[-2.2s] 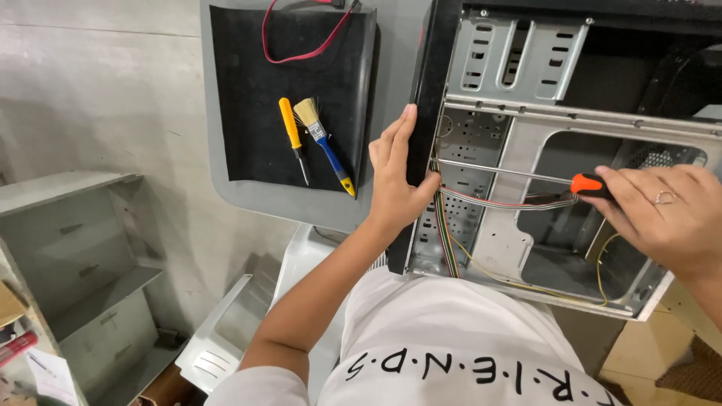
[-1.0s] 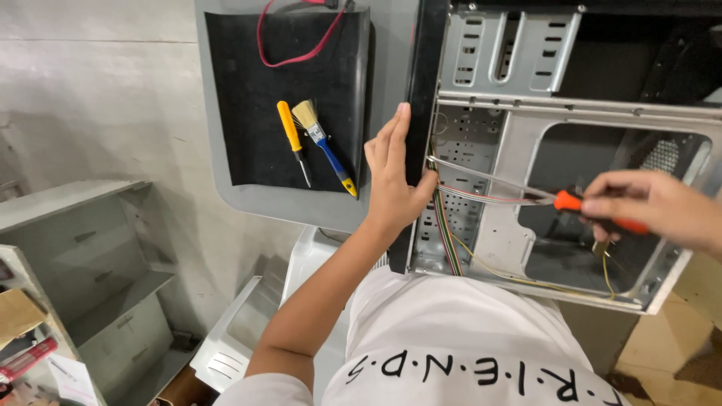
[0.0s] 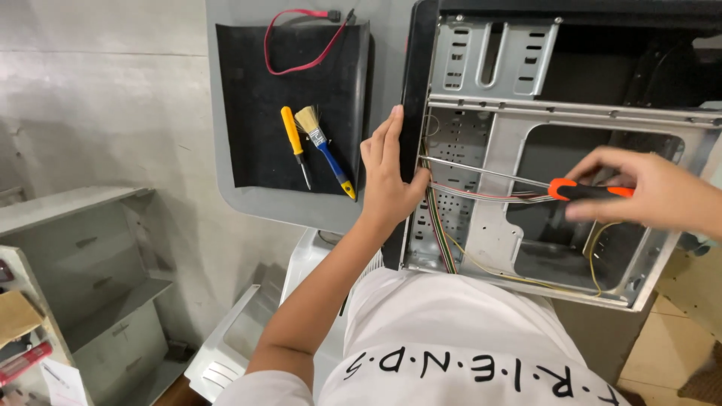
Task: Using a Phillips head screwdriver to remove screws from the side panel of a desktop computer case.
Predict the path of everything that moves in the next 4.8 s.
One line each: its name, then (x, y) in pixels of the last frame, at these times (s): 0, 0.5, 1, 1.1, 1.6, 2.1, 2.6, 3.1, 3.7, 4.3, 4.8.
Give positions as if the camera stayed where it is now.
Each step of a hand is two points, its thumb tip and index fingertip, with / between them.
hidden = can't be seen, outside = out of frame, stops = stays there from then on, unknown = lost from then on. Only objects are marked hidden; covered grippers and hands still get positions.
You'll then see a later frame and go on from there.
long screwdriver with orange and black handle: (556, 188) (563, 182) (610, 236) (605, 241) (549, 252) (543, 252) (550, 254) (530, 273) (551, 317) (556, 334) (541, 315)
paintbrush with blue and yellow handle: (324, 149) (324, 149) (324, 149) (324, 149) (323, 155) (257, 131) (268, 133) stops
small silver screw: hidden hidden hidden hidden hidden (315, 172) (322, 174) (342, 198) (390, 254) (407, 262) (411, 248)
left hand: (419, 165)/(401, 112) (418, 169)/(400, 117) (294, 166)/(293, 154) (291, 159)/(286, 152) (302, 156)/(290, 148) (250, 145)/(244, 136) (325, 175)/(322, 170) (317, 184)/(323, 179) (387, 247)/(395, 241) (400, 252)/(404, 252) (403, 241)/(410, 238)
right hand: (568, 216)/(572, 191) (583, 198)/(581, 180) (633, 253)/(624, 257) (627, 263)/(615, 259) (561, 273)/(551, 266) (553, 274)/(552, 280) (558, 282)/(552, 270) (547, 292)/(537, 288) (572, 341)/(574, 319) (568, 354)/(579, 330) (550, 336)/(565, 314)

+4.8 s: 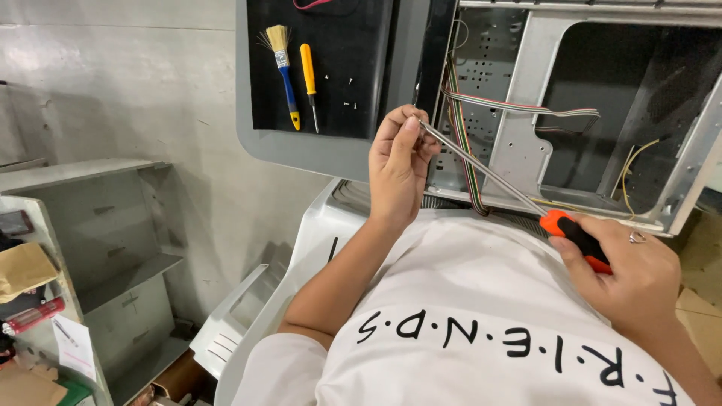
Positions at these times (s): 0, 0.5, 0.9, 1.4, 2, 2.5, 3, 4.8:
long screwdriver with orange and black handle: (552, 221) (543, 202) (579, 193) (560, 214) (554, 213) (551, 211) (552, 188) hidden
small silver screw: (421, 122) (421, 106) (445, 115) (443, 163) (436, 163) (434, 162) (433, 162) hidden
left hand: (413, 121)/(420, 119) (420, 116)/(433, 116) (416, 153)/(409, 120) (423, 176)/(409, 148) (422, 176)/(408, 147) (441, 196)/(410, 148) (435, 191)/(411, 145) (373, 143)/(380, 134)
right hand: (561, 240)/(577, 219) (543, 221)/(566, 205) (584, 214)/(596, 186) (572, 224)/(580, 210) (565, 222)/(573, 206) (565, 221)/(568, 203) (570, 192)/(568, 176) (699, 172)/(702, 167)

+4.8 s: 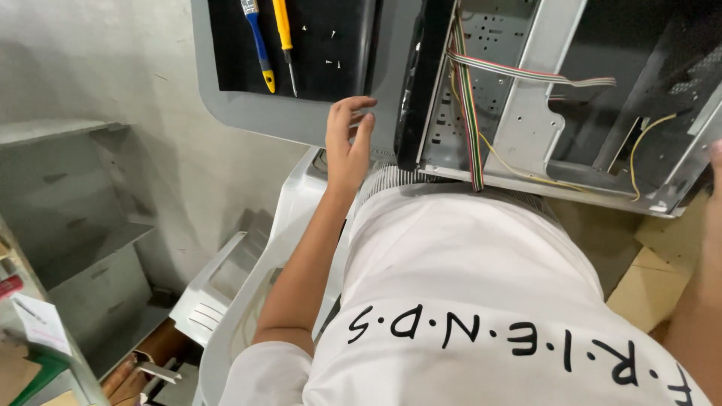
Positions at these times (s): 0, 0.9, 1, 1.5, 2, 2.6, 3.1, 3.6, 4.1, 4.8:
long screwdriver with orange and black handle: hidden (371, 131) (377, 132) (367, 138) (375, 141) (480, 174) (487, 214) (489, 215) (539, 147) (596, 193)
small silver screw: hidden hidden hidden hidden hidden outside (687, 178) (690, 174) (533, 155) (447, 145)
left hand: (367, 113)/(374, 102) (410, 122)/(373, 129) (417, 117)/(383, 130) (406, 119)/(373, 134) (410, 123)/(379, 137) (473, 184)/(472, 196) (479, 224)/(481, 231) (484, 226)/(493, 231) (550, 168)/(570, 173) (433, 168)/(409, 121)
right hand: (712, 149)/(714, 143) (575, 145)/(559, 138) (578, 134)/(564, 127) (576, 89)/(567, 85) (568, 115)/(565, 112) outside (711, 178)/(696, 165) (714, 176)/(678, 162) (497, 216)/(560, 147) (631, 201)/(617, 180)

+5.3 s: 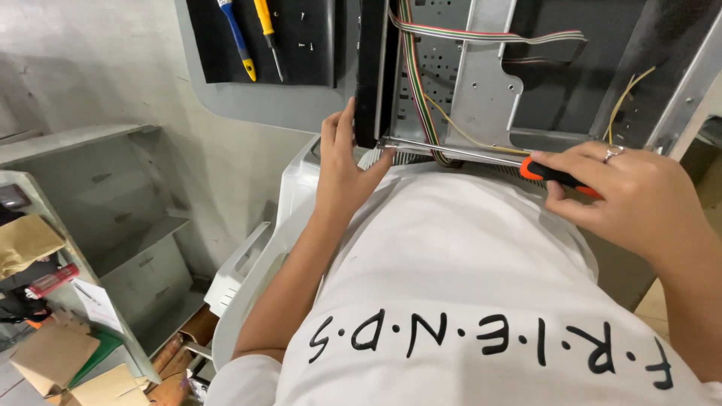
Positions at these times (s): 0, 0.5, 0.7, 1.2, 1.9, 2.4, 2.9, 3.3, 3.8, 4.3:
long screwdriver with orange and black handle: (529, 168) (524, 167) (519, 167) (517, 151) (548, 149) (558, 159) (575, 159) (567, 158) (515, 148) (437, 122)
small silver screw: (386, 139) (384, 136) (384, 135) (381, 135) hidden hidden (404, 133) (397, 134) (344, 142) (273, 107)
left hand: (390, 151)/(353, 98) (388, 152)/(354, 99) (388, 152)/(354, 98) (402, 155)/(349, 105) (372, 129)/(373, 137) (404, 132)/(399, 131) (393, 137)/(398, 126) (392, 140)/(394, 131) (340, 147)/(343, 138) (280, 112)/(273, 99)
right hand: (571, 177)/(541, 155) (562, 175)/(534, 153) (557, 175)/(532, 152) (542, 164)/(542, 139) (572, 159)/(576, 138) (580, 167)/(585, 148) (600, 168)/(598, 144) (589, 164)/(591, 145) (516, 171)/(536, 134) (444, 132)/(444, 110)

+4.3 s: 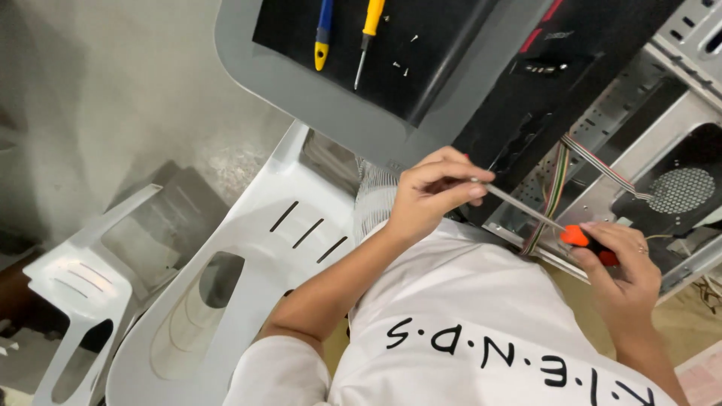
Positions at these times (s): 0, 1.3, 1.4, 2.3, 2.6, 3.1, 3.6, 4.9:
long screwdriver with orange and black handle: (571, 235) (635, 276) (633, 274) (629, 270) (632, 269) (608, 268) (604, 254) (618, 251)
small silver screw: (475, 179) (538, 217) (537, 218) (530, 212) (536, 213) (510, 209) (495, 202) (498, 206)
left hand: (482, 189)/(486, 175) (564, 249)/(528, 169) (565, 248)/(526, 169) (567, 247)/(528, 168) (566, 247)/(526, 168) (553, 246)/(517, 168) (558, 250)/(511, 167) (515, 223)/(530, 214)
right hand: (575, 247)/(587, 231) (643, 283)/(655, 274) (640, 282)/(652, 270) (636, 278)/(649, 267) (640, 275)/(650, 264) (621, 287)/(629, 265) (626, 271)/(614, 254) (631, 274)/(649, 257)

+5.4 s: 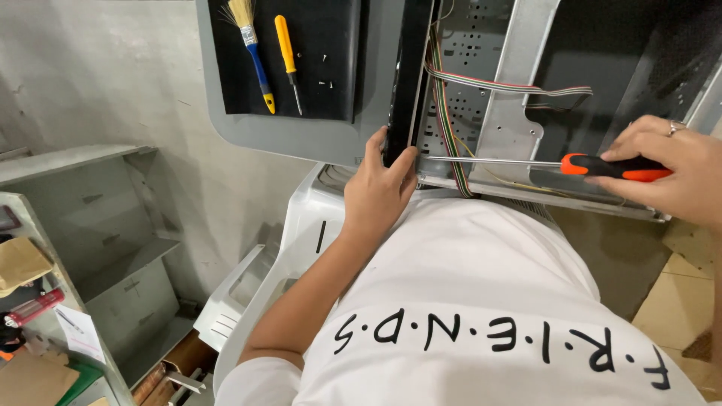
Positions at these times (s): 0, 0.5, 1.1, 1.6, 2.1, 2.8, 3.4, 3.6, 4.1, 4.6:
long screwdriver with orange and black handle: (571, 165) (603, 174) (615, 188) (626, 197) (629, 203) (581, 189) (562, 191) (560, 190) (561, 189) (556, 184)
small silver screw: hidden hidden (450, 171) (453, 181) (456, 189) (433, 159) (426, 162) stops
left hand: (405, 167)/(410, 156) (430, 164)/(432, 133) (436, 176)/(449, 165) (443, 187)/(452, 175) (446, 194)/(457, 183) (442, 189)/(404, 120) (461, 187)/(392, 131) stops
right hand: (593, 181)/(607, 157) (617, 193)/(647, 169) (639, 218)/(661, 178) (645, 223)/(670, 192) (657, 228)/(681, 196) (598, 197)/(608, 186) (576, 200)/(587, 187) (576, 197)/(586, 183) (575, 195)/(586, 182) (570, 193)/(579, 176)

